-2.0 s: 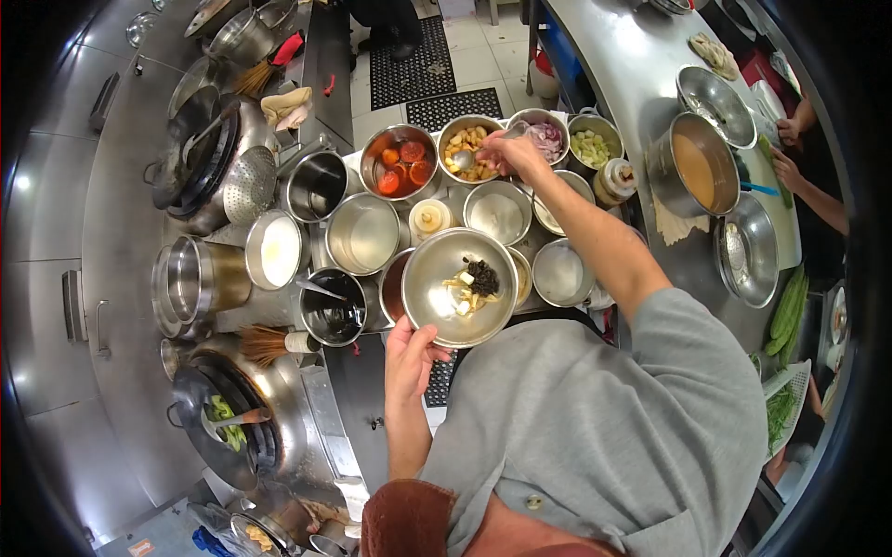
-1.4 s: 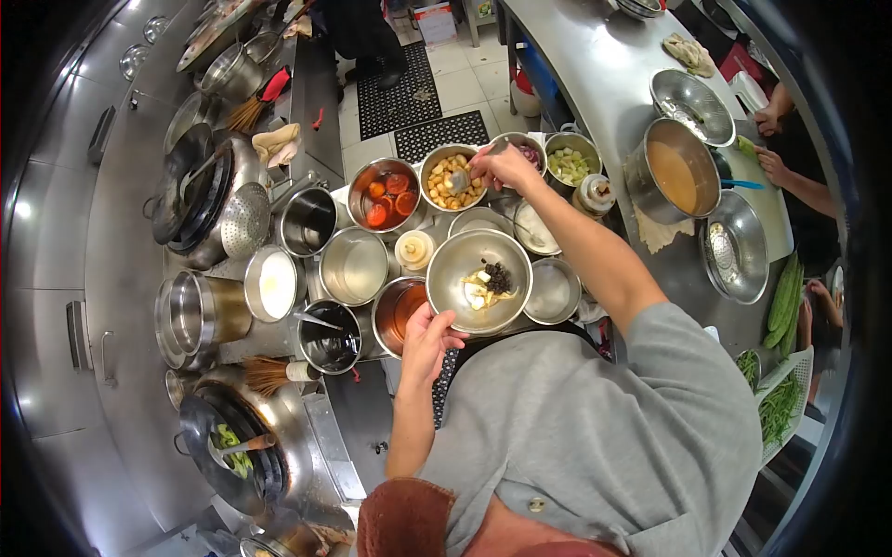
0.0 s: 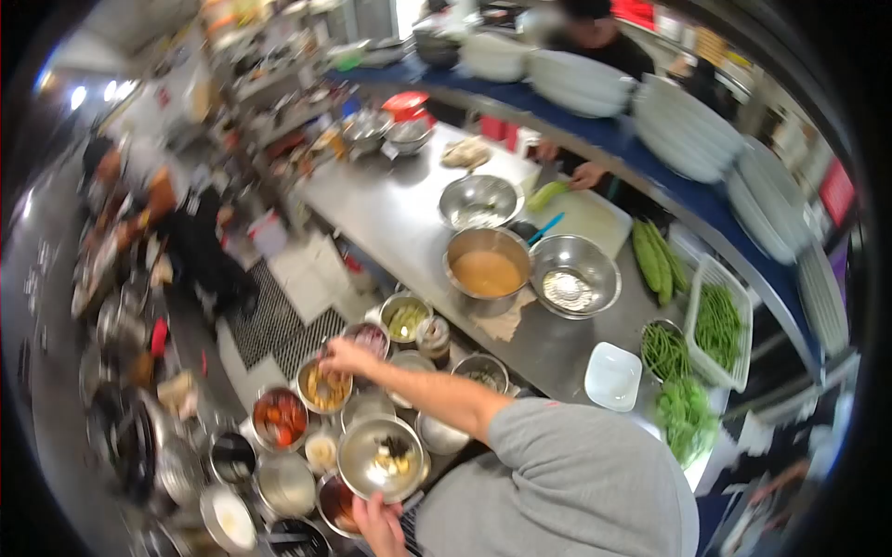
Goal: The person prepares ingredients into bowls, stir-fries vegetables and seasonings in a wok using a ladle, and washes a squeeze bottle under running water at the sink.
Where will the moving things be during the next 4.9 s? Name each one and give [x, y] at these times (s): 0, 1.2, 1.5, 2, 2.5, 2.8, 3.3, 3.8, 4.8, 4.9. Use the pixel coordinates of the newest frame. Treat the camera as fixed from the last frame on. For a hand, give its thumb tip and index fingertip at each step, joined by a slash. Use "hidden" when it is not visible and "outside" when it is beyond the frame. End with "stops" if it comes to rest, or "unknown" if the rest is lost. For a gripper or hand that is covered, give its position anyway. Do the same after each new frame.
steel bowl with garlic and black beans: [381, 458] [603, 383] [611, 372] stops
left hand: [379, 493]/[369, 477] [607, 408]/[606, 410] [596, 432]/[593, 431] [552, 455]/[548, 453] [504, 514]/[494, 512] outside outside outside outside outside
right hand: [320, 366]/[326, 361] [649, 427]/[642, 433] [652, 426]/[645, 425] [665, 379]/[662, 369] [637, 413]/[639, 390] [561, 457]/[550, 440] outside unknown

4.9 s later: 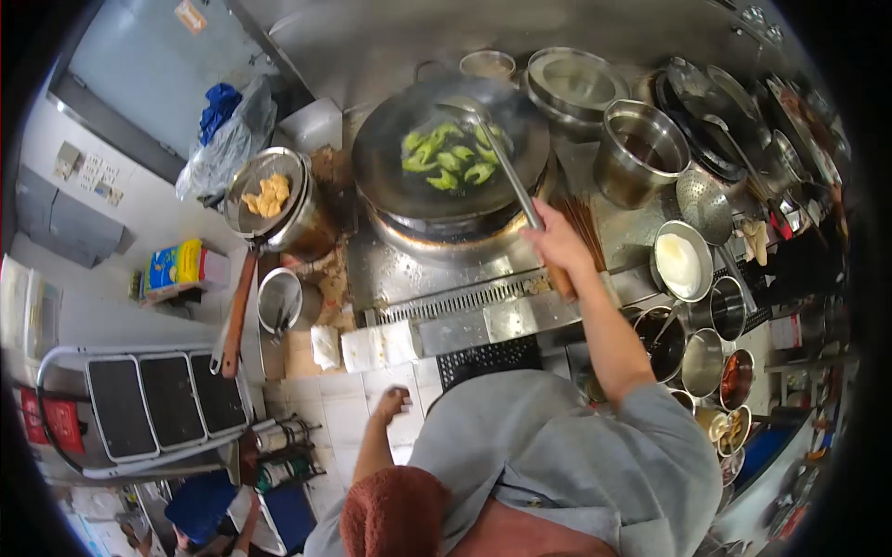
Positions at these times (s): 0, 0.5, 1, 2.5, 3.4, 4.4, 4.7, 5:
long steel ladle with wooden handle: [516, 184] [495, 177] [511, 229] hidden hidden hidden hidden hidden
left hand: [402, 390]/[407, 390] [393, 413]/[397, 415] [464, 356]/[464, 358] unknown
right hand: [521, 231]/[523, 205] [490, 216]/[496, 186] [534, 334]/[552, 302] outside outside outside outside outside

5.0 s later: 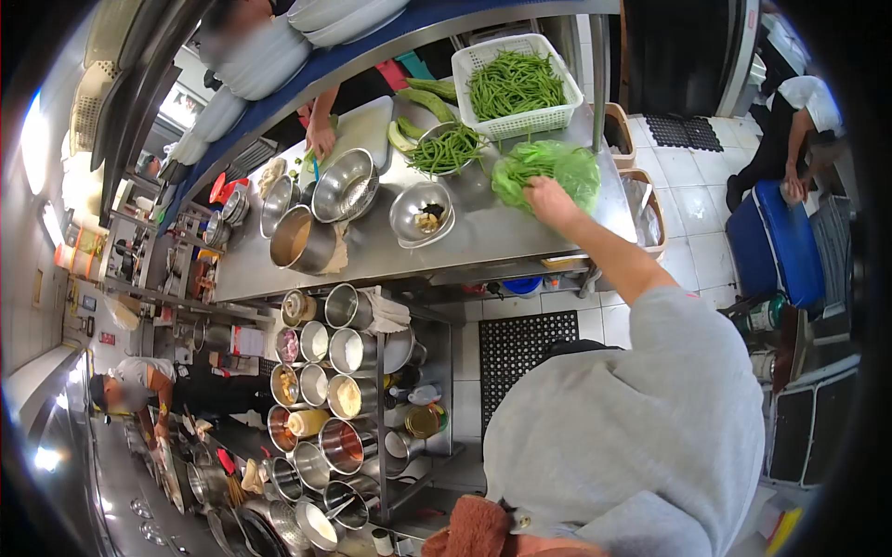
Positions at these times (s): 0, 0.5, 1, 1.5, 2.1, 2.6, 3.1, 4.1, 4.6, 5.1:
small bunch of green beans: hidden hidden hidden hidden hidden hidden [455, 155] [426, 256] [393, 307] [418, 253]
left hand: [494, 455]/[497, 450] [471, 441]/[473, 436] [497, 408]/[498, 405] [463, 372]/[464, 370] [477, 389]/[478, 388] [474, 380]/[475, 379] [481, 383]/[481, 382] [413, 258]/[420, 253] [386, 315]/[387, 310] [404, 244]/[402, 243]
right hand: [533, 198]/[527, 187] [530, 133]/[527, 138] [524, 116]/[527, 126] [497, 141]/[504, 145] [509, 148]/[515, 154] [556, 127]/[558, 137] [457, 148]/[465, 146] [442, 248]/[440, 253] [415, 289]/[420, 295] [452, 220]/[450, 230]

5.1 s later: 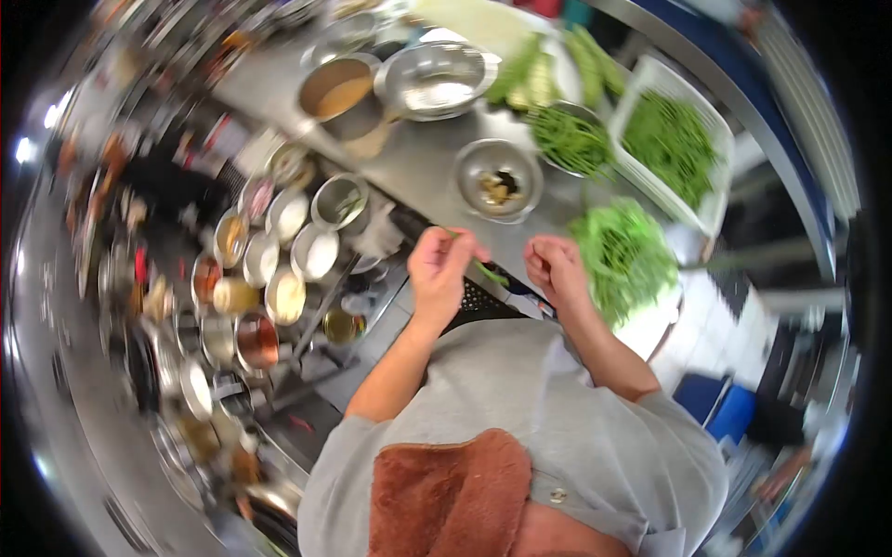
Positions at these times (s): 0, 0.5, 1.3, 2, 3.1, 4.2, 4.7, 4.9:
small bunch of green beans: [481, 266] [550, 256] [482, 271] [483, 278] [580, 233] hidden [462, 222] [469, 235]
left hand: [472, 242]/[471, 237] [548, 262]/[548, 255] [495, 267]/[491, 266] [499, 275]/[493, 273] [575, 240]/[577, 232] unknown
right hand: [534, 245]/[524, 252] [568, 266]/[566, 253] [679, 169]/[668, 171] [580, 181]/[579, 186] [602, 232]/[601, 228] [540, 241]/[532, 250] [607, 127]/[598, 125] [587, 133]/[576, 124]

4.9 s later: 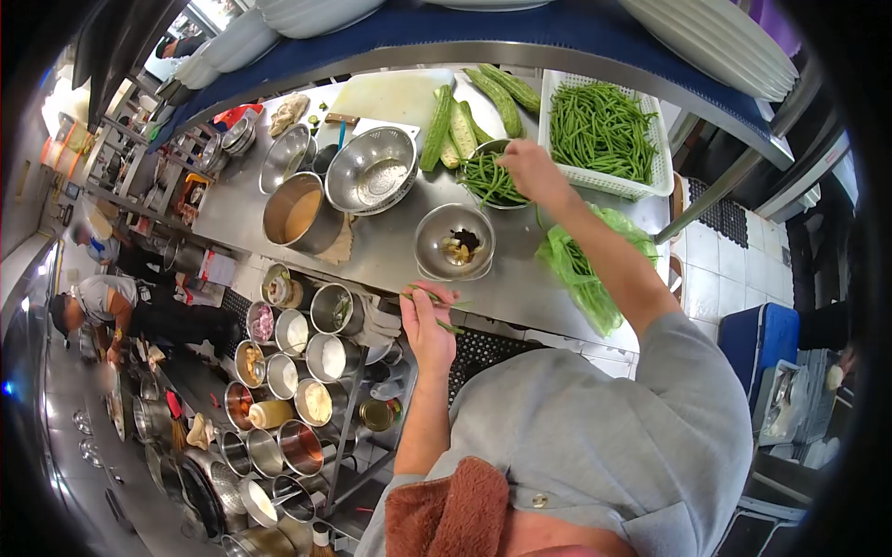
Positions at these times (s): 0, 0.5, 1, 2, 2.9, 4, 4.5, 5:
small bunch of green beans: [433, 309] [459, 290] [532, 239] [530, 255] [491, 233] [493, 204] [443, 221] [501, 230]
left hand: [414, 291]/[425, 286] [477, 277]/[478, 279] [547, 228]/[547, 219] [525, 267]/[524, 256] [502, 227]/[498, 232] [504, 192]/[503, 189] [462, 205]/[465, 204] [510, 231]/[504, 229]
right hand: [512, 167]/[499, 164] [534, 151]/[535, 143] [582, 243]/[575, 239] [553, 248]/[545, 240] [519, 145]/[524, 146] [544, 212]/[538, 211] [538, 195]/[528, 198] [527, 227]/[524, 221]

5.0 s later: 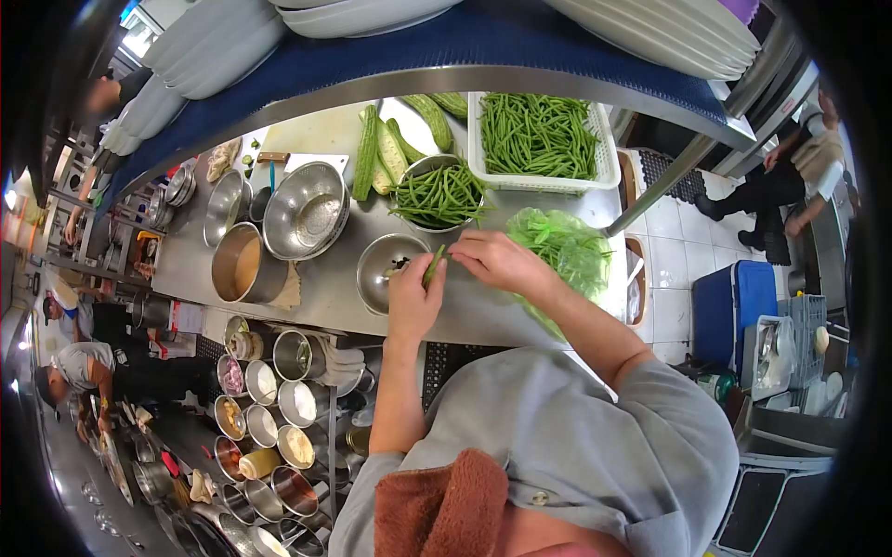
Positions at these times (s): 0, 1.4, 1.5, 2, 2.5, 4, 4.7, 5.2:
left hand: [442, 265]/[437, 263] [515, 336]/[507, 308] [467, 385]/[450, 362] [378, 539]/[385, 528] outside/[412, 555] outside outside outside
right hand: [460, 259]/[456, 252] [449, 341]/[431, 356] [417, 399]/[403, 415] outside outside outside outside outside

